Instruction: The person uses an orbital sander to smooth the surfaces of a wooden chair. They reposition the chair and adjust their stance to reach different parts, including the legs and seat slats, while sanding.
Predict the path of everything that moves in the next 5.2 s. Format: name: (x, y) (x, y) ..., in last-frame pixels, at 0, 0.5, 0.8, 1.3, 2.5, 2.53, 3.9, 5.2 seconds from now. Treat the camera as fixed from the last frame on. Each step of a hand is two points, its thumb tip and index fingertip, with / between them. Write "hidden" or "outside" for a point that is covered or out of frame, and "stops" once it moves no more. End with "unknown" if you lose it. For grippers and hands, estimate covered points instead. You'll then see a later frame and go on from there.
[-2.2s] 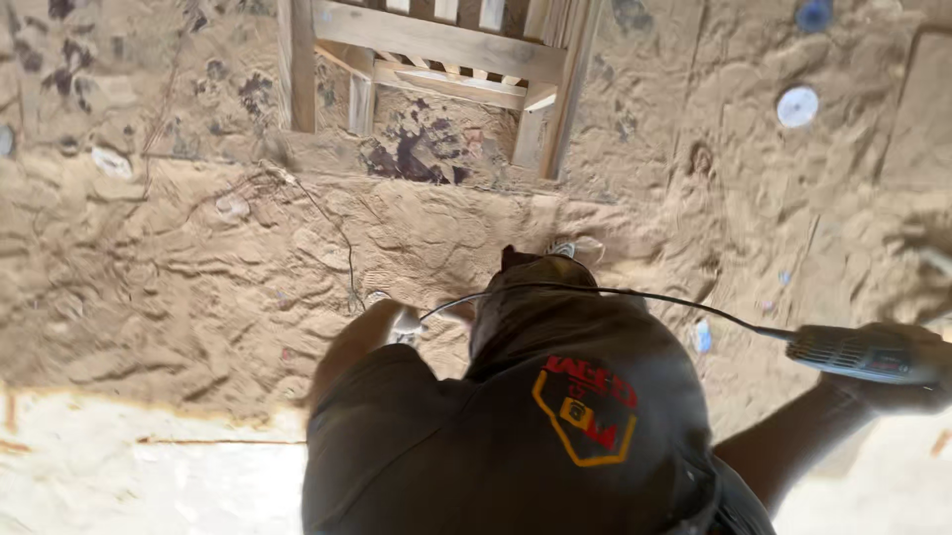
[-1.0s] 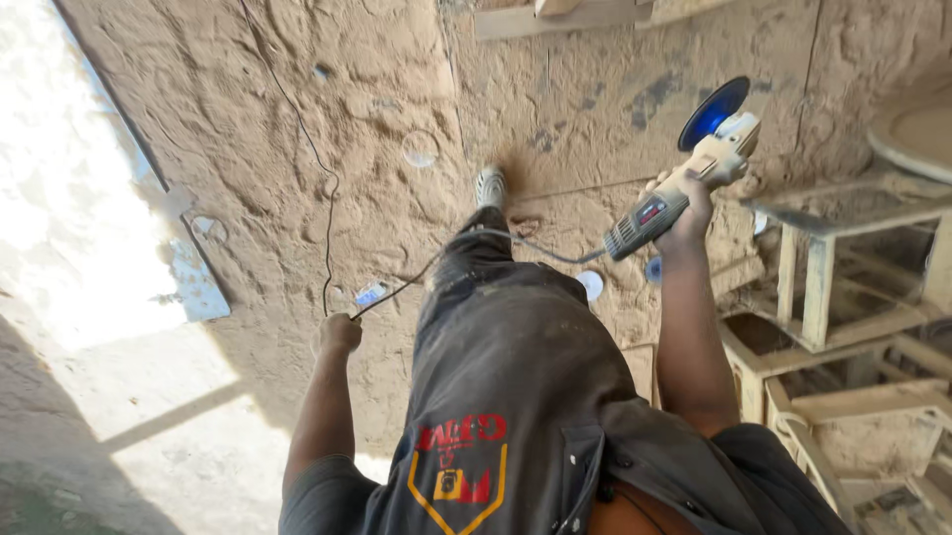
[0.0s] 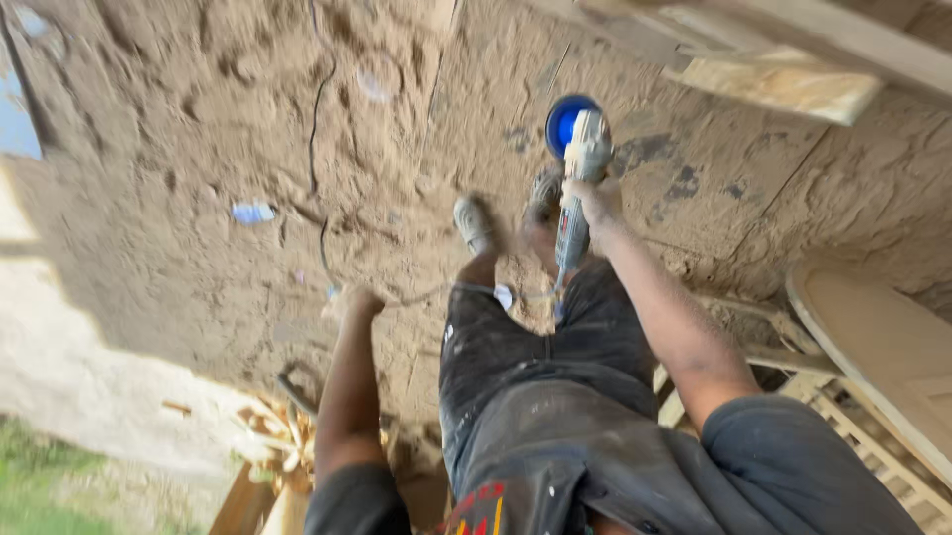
sander with blue disc: (582, 171) (529, 55) (512, 5) (542, 44) (538, 28) (540, 29) (587, 70) (618, 57)
black power cord: (323, 253) (308, 95) stops
left hand: (386, 290)/(363, 279) (554, 110)/(525, 106) (545, 40)/(510, 38) (548, 104)/(522, 86) (543, 86)/(519, 66) (546, 91)/(521, 71) (596, 134)/(568, 114) (602, 119)/(583, 97)
right hand: (567, 180)/(571, 170) (514, 78)/(526, 68) (495, 13)/outside (516, 56)/(526, 54) (517, 35)/(530, 35) (518, 41)/(532, 39) (568, 88)/(580, 81) (596, 64)/(611, 66)

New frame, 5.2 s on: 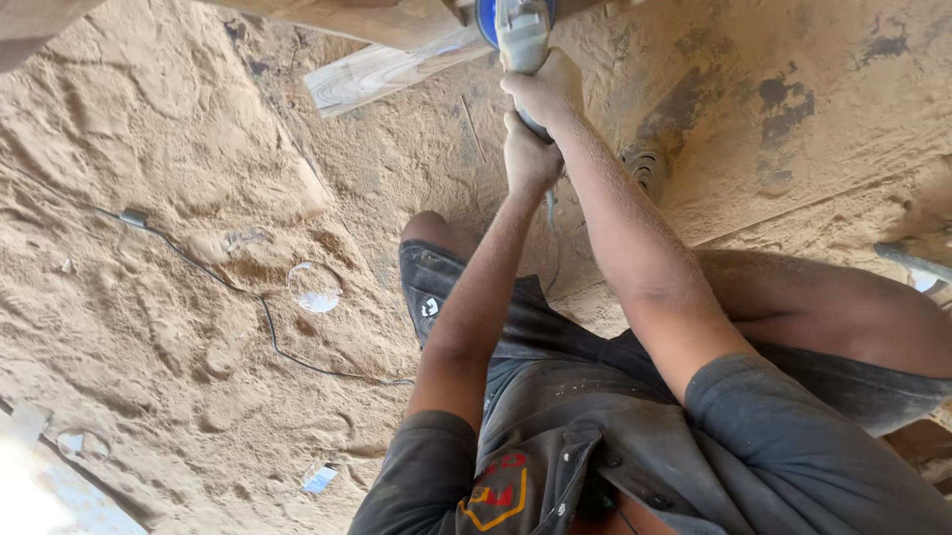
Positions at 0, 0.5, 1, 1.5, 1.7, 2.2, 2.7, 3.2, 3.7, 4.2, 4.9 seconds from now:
sander with blue disc: (524, 42) (591, 61) (512, 83) (563, 75) (536, 83) (424, 124) (422, 133) (570, 119) (597, 71) (659, 34) (630, 70)
left hand: (573, 124)/(526, 120) (608, 159)/(565, 133) (557, 163)/(513, 153) (593, 155)/(552, 143) (568, 166)/(528, 152) (481, 192)/(446, 189) (497, 185)/(462, 195) (607, 221)/(556, 191) (693, 193)/(624, 158) (743, 152)/(672, 125) (671, 232)/(616, 180)
right hand: (499, 77)/(524, 58) (556, 89)/(566, 82) (488, 114)/(507, 97) (534, 102)/(546, 90) (503, 111)/(517, 99) (399, 157)/(423, 140) (417, 180)/(426, 158) (547, 161)/(560, 138) (576, 119)/(599, 75) (616, 63)/(639, 18) (598, 123)/(619, 83)

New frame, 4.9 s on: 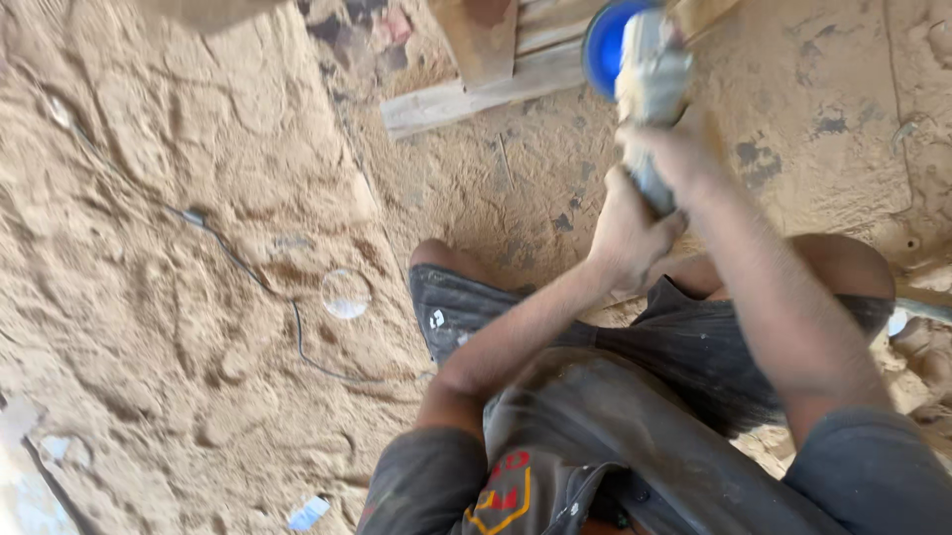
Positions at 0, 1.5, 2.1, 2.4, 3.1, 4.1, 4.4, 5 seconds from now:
sander with blue disc: (649, 97) (738, 175) (820, 174) (938, 133) outside outside outside (826, 25)
left hand: (681, 214)/(636, 180) (674, 284)/(639, 231) (748, 299)/(705, 225) (840, 275)/(789, 188) outside/(922, 164) outside outside/(927, 149) outside
right hand: (625, 132)/(639, 110) (722, 206)/(700, 178) (815, 189)/(782, 170) (941, 145)/(899, 114) outside (875, 62)/outside outside (815, 135)/(857, 80)

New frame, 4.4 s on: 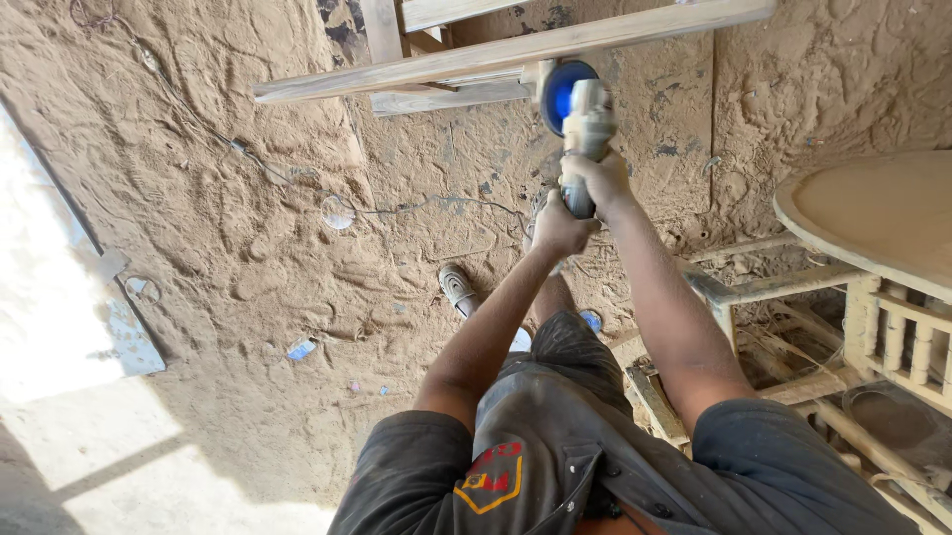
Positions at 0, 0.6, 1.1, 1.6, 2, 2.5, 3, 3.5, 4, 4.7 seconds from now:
sander with blue disc: (585, 131) (526, 153) (575, 160) (523, 154) (512, 220) (369, 303) (250, 421) (221, 433) (189, 447) (184, 391)
slatted wooden chair: (461, 52) (461, 52) (461, 52) (461, 52) (461, 52) (461, 52) (461, 52) outside outside outside
left hand: (602, 223)/(572, 201) (569, 232)/(570, 211) (577, 241)/(545, 210) (559, 234)/(540, 211) (521, 298)/(490, 273) (415, 385)/(410, 355) (301, 431)/(313, 421) (206, 406)/(224, 399) (197, 418)/(212, 413) (200, 374)/(219, 372)
right hand: (565, 157)/(568, 145) (519, 192)/(543, 172) (560, 178)/(559, 168) (509, 190)/(527, 172) (507, 224)/(498, 221) (371, 314)/(366, 294) (551, 184)/(509, 208) (544, 45)/(498, 42) (539, 47)/(500, 40) outside

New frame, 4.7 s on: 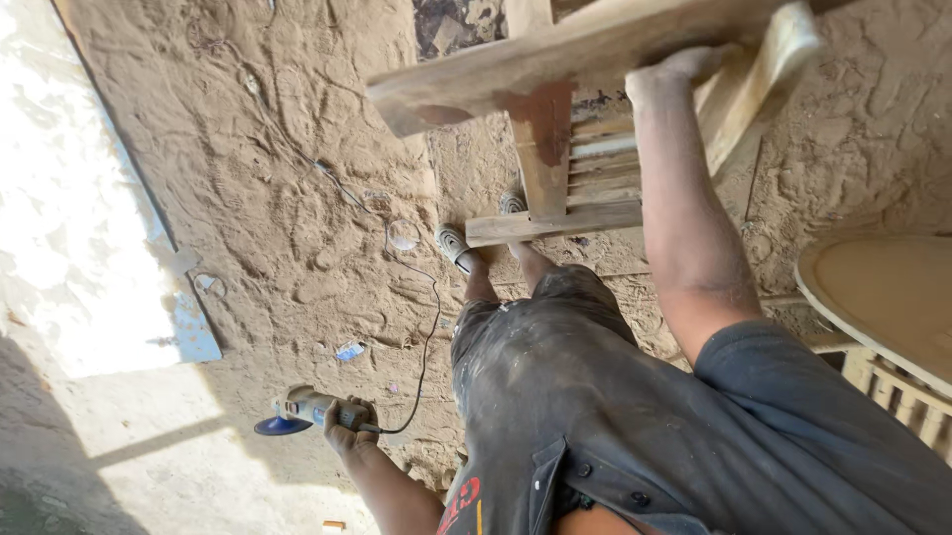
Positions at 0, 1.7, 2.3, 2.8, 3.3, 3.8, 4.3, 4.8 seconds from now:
sander with blue disc: (317, 409) (324, 279) (343, 214) (342, 229) (391, 293) (528, 188) (559, 179) (536, 196)
slatted wooden chair: (610, 104) outside outside outside (583, 45) (609, 103) stops
left hand: (331, 396)/(340, 393) (352, 280)/(360, 285) (370, 222)/(377, 228) (364, 245)/(365, 251) (420, 311)/(423, 313) (558, 269)/(531, 245) (557, 269)/(521, 225) (540, 280)/(534, 243)
right hand: (742, 49)/(714, 18) outside outside outside (680, 83)/(669, 77) (596, 173)/(558, 183) (607, 176)/(549, 171) (522, 219)/(512, 197)

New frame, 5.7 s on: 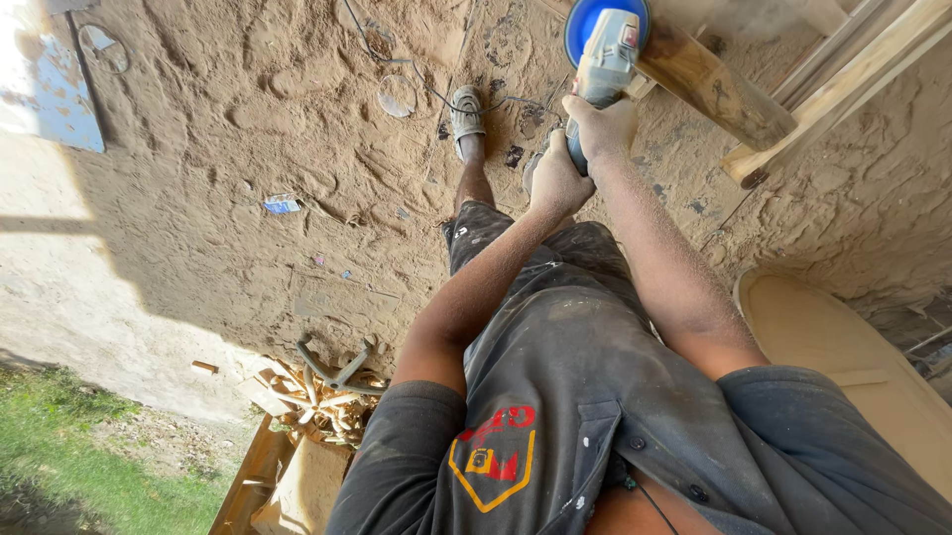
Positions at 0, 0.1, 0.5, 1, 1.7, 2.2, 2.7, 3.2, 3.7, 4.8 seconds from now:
sander with blue disc: (602, 71) (619, 90) (543, 25) (567, 80) (542, 59) (675, 139) (647, 116) (705, 136) (666, 147) (695, 151)
left hand: (599, 172)/(567, 143) (593, 184)/(569, 147) (570, 118)/(527, 104) (571, 180)/(542, 153) (575, 151)/(533, 126) (607, 212)/(601, 169) (616, 203)/(593, 165) (639, 199)/(639, 156) (619, 216)/(609, 178) (644, 214)/(638, 173)
right hand: (569, 101)/(589, 92) (583, 108)/(597, 105) (513, 51)/(528, 52) (537, 117)/(556, 106) (515, 91)/(538, 79) (638, 149)/(644, 146) (609, 137)/(620, 132) (680, 135)/(680, 139) (635, 150)/(641, 151) (675, 147)/(677, 144)

